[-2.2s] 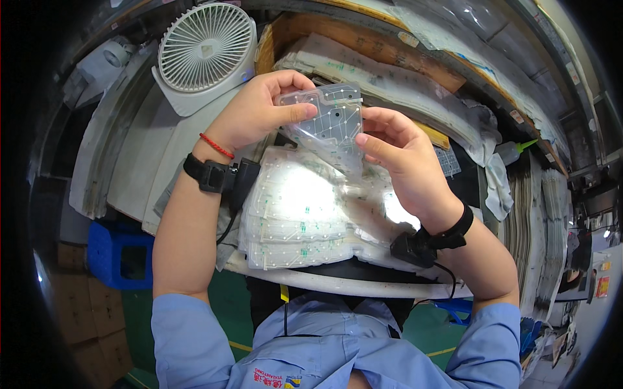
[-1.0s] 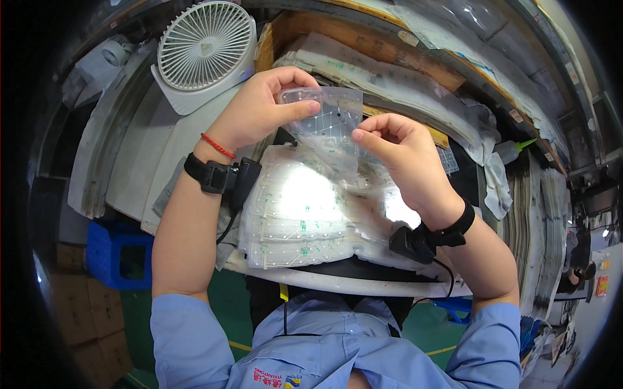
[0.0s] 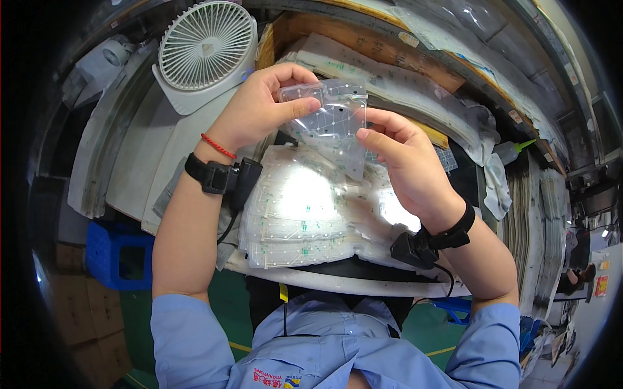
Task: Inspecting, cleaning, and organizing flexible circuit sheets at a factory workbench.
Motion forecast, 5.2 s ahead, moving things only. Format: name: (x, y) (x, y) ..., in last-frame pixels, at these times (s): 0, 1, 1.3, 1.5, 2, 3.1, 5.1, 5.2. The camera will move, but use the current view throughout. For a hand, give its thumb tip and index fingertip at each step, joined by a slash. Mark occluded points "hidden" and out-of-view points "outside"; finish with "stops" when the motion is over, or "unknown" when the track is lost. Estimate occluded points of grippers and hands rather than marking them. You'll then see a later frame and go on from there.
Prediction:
transparent flexible circuit sheet: (341, 144) (336, 132) (354, 136) (356, 136) (351, 133) (359, 149) (382, 175) (383, 176)
left hand: (316, 108)/(318, 90) (306, 90)/(307, 86) (299, 81)/(299, 85) (298, 79)/(299, 84) (300, 82)/(309, 71) (305, 96)/(307, 79) (295, 113)/(295, 95) (295, 114)/(294, 95)
right hand: (360, 134)/(352, 116) (376, 152)/(364, 161) (335, 329)/(347, 317) (360, 316)/(376, 295) (417, 175)/(414, 164) (454, 185)/(453, 163) (491, 188)/(489, 171) (491, 188)/(490, 171)

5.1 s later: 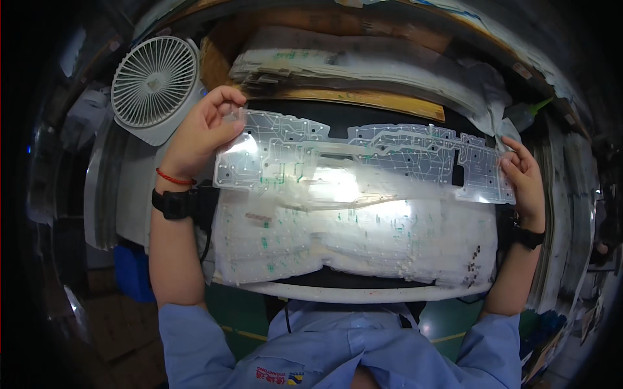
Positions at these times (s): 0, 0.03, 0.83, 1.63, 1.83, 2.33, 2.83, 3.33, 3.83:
transparent flexible circuit sheet: (368, 163) (369, 164) (395, 201) (354, 212) (354, 212) (354, 212) (355, 210) (355, 211) (349, 210)
left hand: (242, 124)/(241, 104) (240, 125)/(240, 104) (339, 285)/(332, 213) (243, 290)/(252, 302) (267, 300)/(273, 302) (231, 272)/(230, 258) (244, 228)/(238, 201) (242, 232)/(242, 208) (239, 245)/(239, 216)
right hand: (503, 162)/(500, 141) (503, 163)/(501, 141) (494, 168)/(489, 143) (530, 145)/(516, 144) (504, 218)/(489, 226) (332, 277)/(312, 265) (331, 279)/(313, 266) (324, 278)/(311, 266) (322, 280)/(310, 267)

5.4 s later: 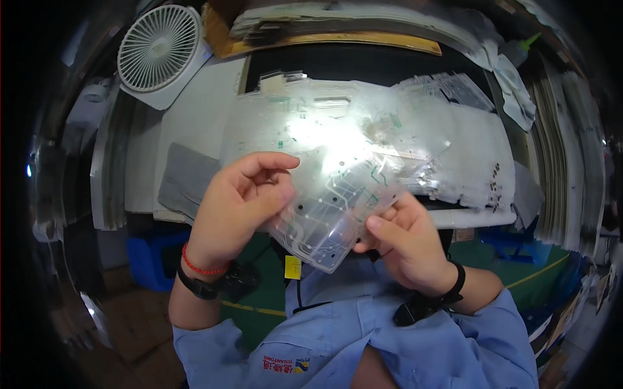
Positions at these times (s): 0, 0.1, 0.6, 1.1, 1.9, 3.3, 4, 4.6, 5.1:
transparent flexible circuit sheet: (365, 160) (372, 164) (404, 156) (400, 160) (405, 176) (403, 171) (396, 163) (368, 157) (348, 100)
left hand: (286, 185)/(295, 163) (311, 211)/(316, 174) (381, 212)/(375, 174) (373, 218)/(377, 202) (394, 313)/(432, 256) (351, 243)/(346, 246) (346, 214)/(347, 185) (348, 229)/(363, 187) (204, 200)/(236, 133)
right hand: (373, 222)/(361, 189) (407, 218)/(400, 178) (459, 205)/(461, 164) (450, 207)/(456, 162) (455, 226)/(463, 171) (451, 222)/(461, 166) (438, 216)/(454, 161) (492, 185)/(452, 144) (495, 87)/(460, 59)

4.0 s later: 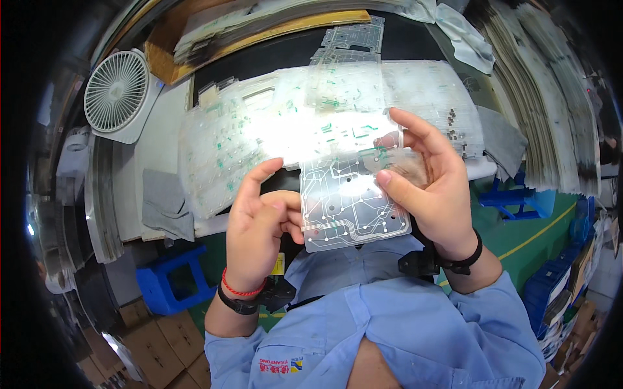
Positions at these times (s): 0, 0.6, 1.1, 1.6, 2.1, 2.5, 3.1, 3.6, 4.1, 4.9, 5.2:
transparent flexible circuit sheet: (350, 138) (313, 134) (274, 70) (309, 8) (319, 16) (314, 24) (316, 19) (310, 28) (308, 30) (319, 28) (319, 27)
left hand: (284, 196)/(287, 169) (257, 205)/(276, 163) (145, 204)/(165, 146) (156, 84)/(167, 80) (179, 63)/(188, 64) (173, 69)/(182, 70) (174, 71)/(180, 73) (181, 68)/(188, 72) (183, 72)/(190, 70) (175, 75)/(185, 71) (174, 75)/(184, 72)
right hand: (382, 178)/(390, 115) (425, 125)/(390, 101) (396, 20)/(360, 10) (453, 6)/outside (446, 14)/(437, 14) (439, 25)/(428, 23) (455, 20)/(448, 19) (453, 25)/(444, 24) (452, 27)/(442, 25) stops

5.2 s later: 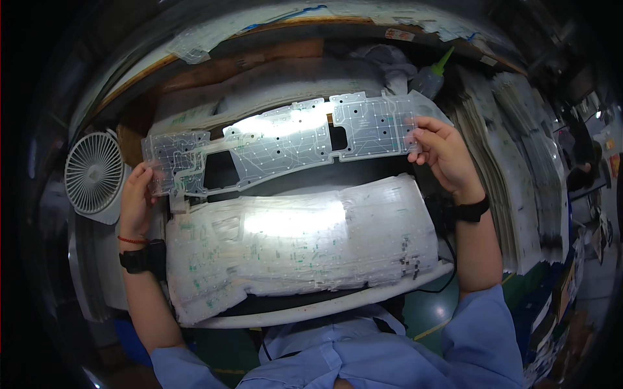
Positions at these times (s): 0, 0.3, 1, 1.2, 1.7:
right hand: (418, 132)/(405, 122) (420, 131)/(406, 121) (420, 130)/(406, 121) (420, 131)/(407, 121) (432, 128)/(425, 119)

